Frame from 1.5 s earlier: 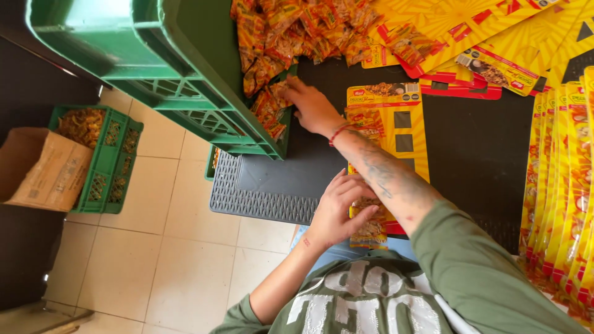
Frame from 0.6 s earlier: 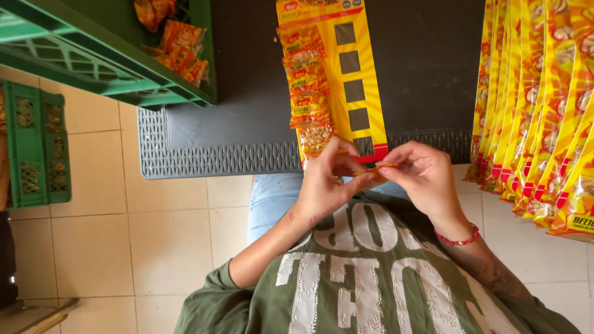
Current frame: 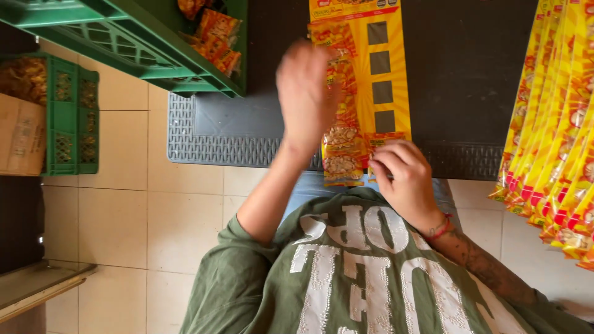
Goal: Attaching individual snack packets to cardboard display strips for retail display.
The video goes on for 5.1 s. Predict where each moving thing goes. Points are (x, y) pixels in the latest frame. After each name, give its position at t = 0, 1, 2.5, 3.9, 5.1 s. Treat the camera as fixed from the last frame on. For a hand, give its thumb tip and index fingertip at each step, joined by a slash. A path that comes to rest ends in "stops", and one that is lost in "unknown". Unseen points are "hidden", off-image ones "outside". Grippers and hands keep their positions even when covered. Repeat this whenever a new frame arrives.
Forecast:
orange peanut snack packet: hidden hidden (223, 34) (380, 143) (378, 98)
left hand: (331, 85)/(328, 57) (377, 126)/(362, 105) (247, 51)/(254, 31) (360, 124)/(361, 123) (294, 103)/(291, 104)
right hand: (372, 160)/(374, 161) (391, 122)/(391, 113) (392, 100)/(401, 106) (376, 120)/(380, 115) (225, 43)/(233, 47)

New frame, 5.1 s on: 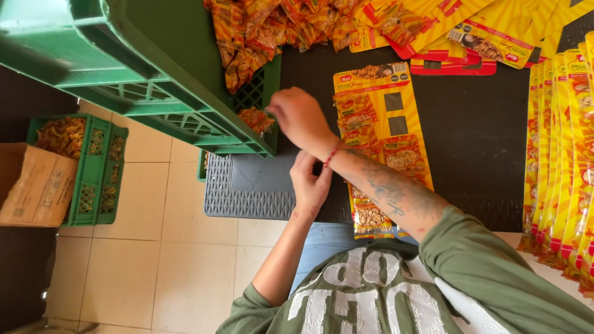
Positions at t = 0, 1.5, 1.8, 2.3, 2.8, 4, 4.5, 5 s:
orange peanut snack packet: (258, 120) (317, 188) (351, 204) (386, 180) (406, 141) (402, 135) stops
orange peanut snack packet: hidden hidden hidden hidden hidden (387, 85) (399, 102) (398, 101)
clear plastic strip: hidden (321, 160) (436, 87) (503, 102) stops
left hand: (327, 160)/(324, 161) (323, 189)/(330, 172) (351, 203)/(362, 194) (382, 170)/(382, 168) (393, 129)/(388, 130) (367, 79)/(366, 88) (385, 104)/(377, 95) (382, 103)/(380, 94)
right hand: (269, 112)/(275, 115) (321, 182)/(316, 176) (427, 105)/(429, 101) (416, 131)/(432, 116) (411, 123)/(412, 125) (382, 104)/(392, 82) (421, 91)/(417, 75) (421, 96)/(426, 91)

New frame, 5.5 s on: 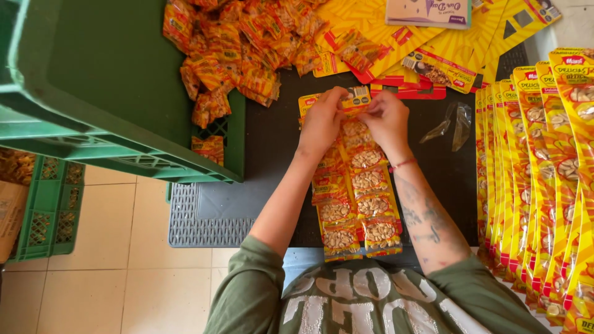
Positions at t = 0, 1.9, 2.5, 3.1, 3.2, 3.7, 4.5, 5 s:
yellow cardboard display card: (349, 167) hidden (584, 136) stops
left hand: (343, 114)/(348, 97) (362, 73)/(363, 44) (357, 78)/(358, 39) (354, 77)/(355, 45) (355, 74)/(354, 46) (350, 64)/(351, 40) (357, 39)/(353, 40) (387, 87)/(407, 47)

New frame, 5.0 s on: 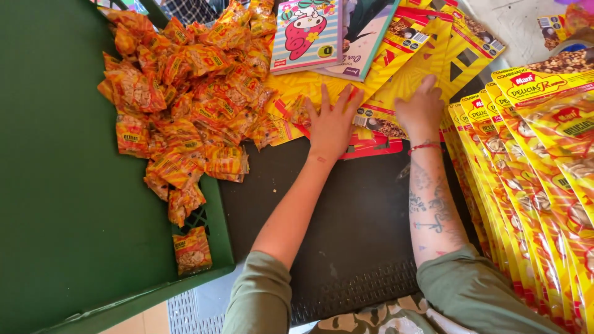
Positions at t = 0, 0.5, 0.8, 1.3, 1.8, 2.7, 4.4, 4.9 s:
yellow cardboard display card: hidden hidden (403, 72) (378, 88) (328, 121) (329, 269) (296, 290) (302, 286)
yellow cardboard display card: hidden hidden hidden hidden hidden (376, 167) (359, 100) (359, 100)
left hand: (354, 131)/(361, 93) (351, 115)/(349, 92) (332, 94)/(337, 98) (331, 100)/(342, 95) (323, 152)/(286, 97) (254, 319)/(314, 260) (316, 272)/(286, 250) (290, 329)/(253, 307)
right hand: (396, 98)/(422, 81) (372, 124)/(377, 100) (410, 73)/(414, 65) unknown

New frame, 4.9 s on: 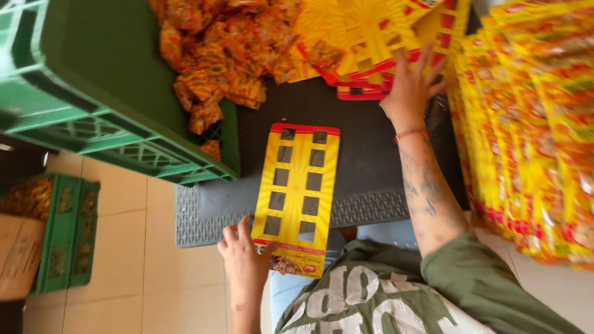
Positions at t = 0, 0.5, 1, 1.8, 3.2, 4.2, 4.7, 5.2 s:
yellow cardboard display card: (295, 197) (321, 172) (318, 156) (318, 156) (350, 144) (343, 170) (343, 170) (336, 165)
orange peanut snack packet: hidden (241, 92) (287, 100) (339, 214) (386, 209) (349, 222) (338, 226) (309, 236)
left hand: (278, 241)/(248, 217) (309, 206)/(302, 202) (300, 170)/(291, 158) (331, 209)/(326, 203) (302, 216)/(290, 168) (339, 209)/(333, 212) (323, 208)/(323, 211) (286, 220)/(291, 223)
right hand: (381, 99)/(396, 55) (234, 108)/(238, 82) (288, 99)/(288, 99) (341, 195)/(346, 189) (373, 185)/(373, 176) (352, 200)/(358, 196) (362, 189)/(373, 176) (357, 197)/(360, 161)

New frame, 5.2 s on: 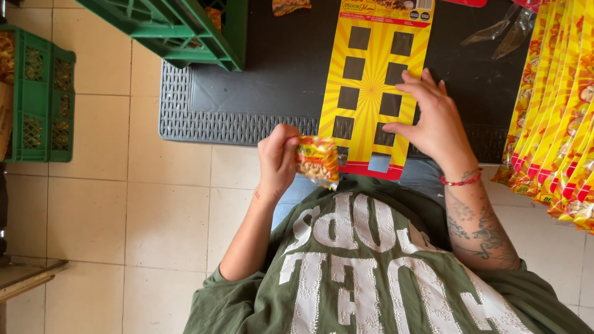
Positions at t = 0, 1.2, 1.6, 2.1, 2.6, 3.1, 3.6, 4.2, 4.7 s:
yellow cardboard display card: (373, 82) (380, 83) (394, 77) (395, 48) stops
orange peanut snack packet: (316, 161) (349, 172) (317, 177) (333, 147) (372, 125) (375, 122) (377, 135) stops
orange peanut snack packet: (291, 6) (291, 6) (291, 6) (291, 6) (291, 6) outside (376, 113) (362, 95) (369, 95)
left hand: (294, 138)/(299, 142) (339, 159)/(339, 166) (291, 152)/(301, 160) (311, 123)/(314, 132) (356, 105)/(346, 106) outside (366, 110)/(358, 93) (304, 10)/outside outside
right hand: (381, 129)/(397, 86) (423, 130)/(447, 115) (440, 109)/(463, 103) (426, 90)/(439, 77) (381, 110)/(390, 98) (355, 134)/(365, 98) (371, 102)/(364, 102) (333, 129)/(337, 96) (367, 87)/(376, 68)

